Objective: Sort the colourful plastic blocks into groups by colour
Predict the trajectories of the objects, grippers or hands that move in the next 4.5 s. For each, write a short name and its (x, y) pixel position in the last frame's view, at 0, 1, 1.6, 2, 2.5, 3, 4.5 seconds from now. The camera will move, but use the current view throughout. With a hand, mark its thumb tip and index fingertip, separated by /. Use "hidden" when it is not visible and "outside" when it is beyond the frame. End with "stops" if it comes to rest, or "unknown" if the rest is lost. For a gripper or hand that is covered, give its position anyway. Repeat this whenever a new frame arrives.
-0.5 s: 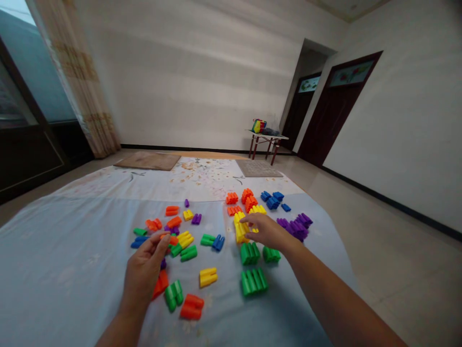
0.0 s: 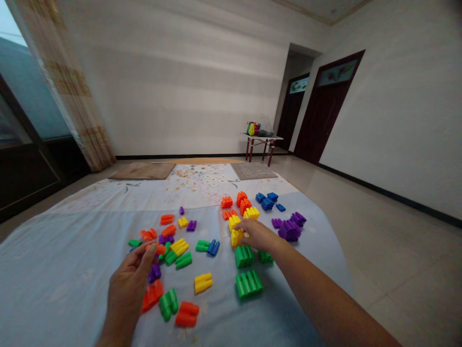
small orange single block: (160, 249) (187, 242) (196, 241) (207, 248) (207, 238) (199, 243) (200, 242)
orange ridged block: (187, 314) (187, 314) (187, 314) (187, 314) (187, 314) (187, 314) (181, 284)
left hand: (155, 246)/(154, 245) (184, 238)/(184, 240) (193, 242)/(192, 239) unknown
right hand: (242, 241)/(234, 230) (241, 239)/(237, 233) (227, 244)/(224, 232) (215, 253)/(213, 249) (210, 240)/(213, 238) (193, 259)/(199, 250) (182, 295)/(179, 288)

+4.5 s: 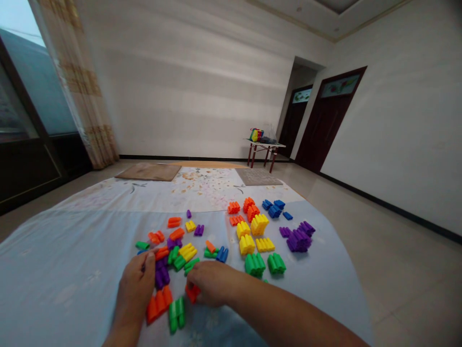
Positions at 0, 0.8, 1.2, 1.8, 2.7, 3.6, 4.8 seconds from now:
orange ridged block: (193, 291) (232, 205) (233, 206) (232, 207) (232, 207) hidden hidden
orange three-prong block: (159, 304) (159, 304) (159, 304) (157, 309) (203, 238) (233, 205) (235, 204)
yellow ridged block: (188, 252) (188, 252) (188, 252) (188, 252) (188, 252) (188, 252) (177, 267)
left hand: (155, 255)/(159, 251) (154, 255)/(157, 253) (153, 256)/(157, 253) (145, 256)/(153, 253) stops
right hand: (193, 303)/(190, 295) (246, 219)/(237, 212) (244, 211)/(235, 205) (163, 317)/(158, 304) (208, 251)/(194, 229) (237, 205)/(227, 197) (170, 285)/(175, 263)

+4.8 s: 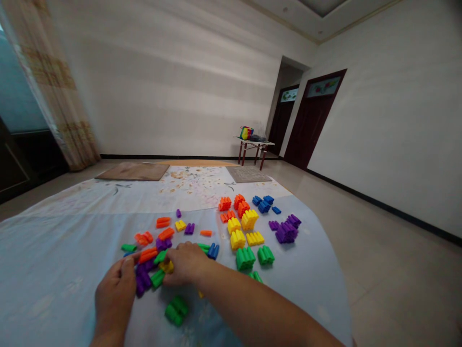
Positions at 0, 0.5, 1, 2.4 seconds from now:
yellow ridged block: (167, 267) (172, 266) (193, 250) (191, 315)
left hand: (131, 258)/(139, 255) (138, 259)/(146, 253) (182, 261)/(180, 252) (143, 258)/(146, 252)
right hand: (160, 285)/(165, 263) (169, 279)/(169, 261) (191, 264)/(193, 247) (183, 345)/(186, 310)

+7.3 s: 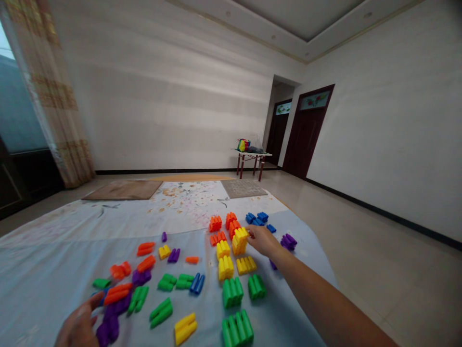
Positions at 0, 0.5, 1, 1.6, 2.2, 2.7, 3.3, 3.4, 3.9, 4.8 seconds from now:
orange notched block: (121, 271) (121, 271) (121, 271) (121, 271) (124, 274) (129, 297) (159, 308) stops
orange two-prong block: (146, 249) (146, 249) (146, 249) (146, 249) hidden hidden hidden (159, 283) (157, 285) (153, 291)
blue two-prong block: hidden hidden hidden (98, 303) (98, 303) (128, 319) (154, 344) stops
small green single block: (102, 283) (102, 283) (102, 283) (102, 283) (102, 283) (102, 283) (102, 283) (102, 283) (91, 295) outside
small purple single block: (164, 237) (164, 237) (164, 237) (164, 237) (164, 237) (164, 237) (143, 260) (144, 265) hidden hidden
purple three-prong block: (118, 307) (118, 307) (118, 307) (118, 307) (118, 307) (145, 319) (173, 339) stops
right hand: (250, 239)/(244, 235) (249, 240)/(245, 234) (248, 239)/(244, 229) (172, 282)/(169, 266) (106, 271)/(132, 252) (106, 321)/(112, 308) (129, 277)/(135, 260) (134, 283)/(140, 269) (58, 338)/(76, 313) (190, 298)/(184, 285)

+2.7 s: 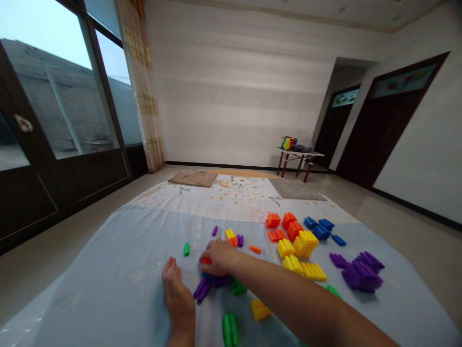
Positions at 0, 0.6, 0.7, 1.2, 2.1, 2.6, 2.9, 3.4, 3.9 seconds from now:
orange notched block: (206, 259) (225, 276) (225, 276) (225, 276) (225, 276) (220, 280) (213, 298) (234, 307) (249, 333)
blue two-prong block: (208, 276) (229, 311) stops
small green single block: (187, 249) (187, 249) (187, 249) (186, 248) (211, 298) stops
small purple single block: (215, 230) (214, 234) (216, 238) hidden hidden hidden (222, 271) stops
purple three-prong block: (222, 280) (242, 307) stops
left hand: (171, 272)/(171, 259) (174, 267)/(179, 256) (174, 268)/(178, 256) (171, 271)/(173, 258) (180, 266)/(186, 253) (185, 266)/(191, 254) stops
right hand: (202, 271)/(201, 263) (210, 244)/(210, 232) (214, 249)/(215, 240) (176, 270)/(180, 258) (261, 278)/(252, 265) (228, 297)/(232, 279) (221, 319)/(223, 295) (253, 306)/(246, 306) outside/(249, 318)

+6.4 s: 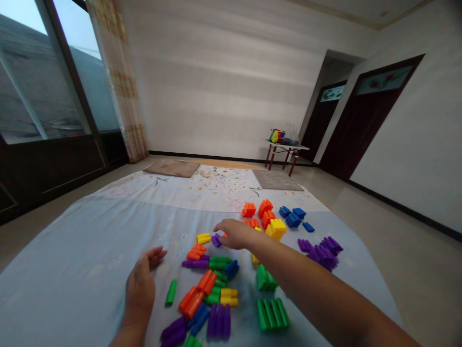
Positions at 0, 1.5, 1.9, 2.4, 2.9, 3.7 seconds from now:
orange two-prong block: (196, 253) (191, 256) (194, 250) (207, 230) (249, 204) (249, 205)
left hand: (144, 255)/(159, 251) (185, 257)/(182, 252) (187, 259)/(183, 253) (178, 256)/(176, 252) (160, 255)/(162, 255) (160, 255)/(163, 254)
right hand: (221, 239)/(215, 231) (189, 270)/(186, 241) (186, 268)/(196, 250) (213, 241)/(210, 223) (255, 209)/(250, 200) (254, 208)/(251, 202)

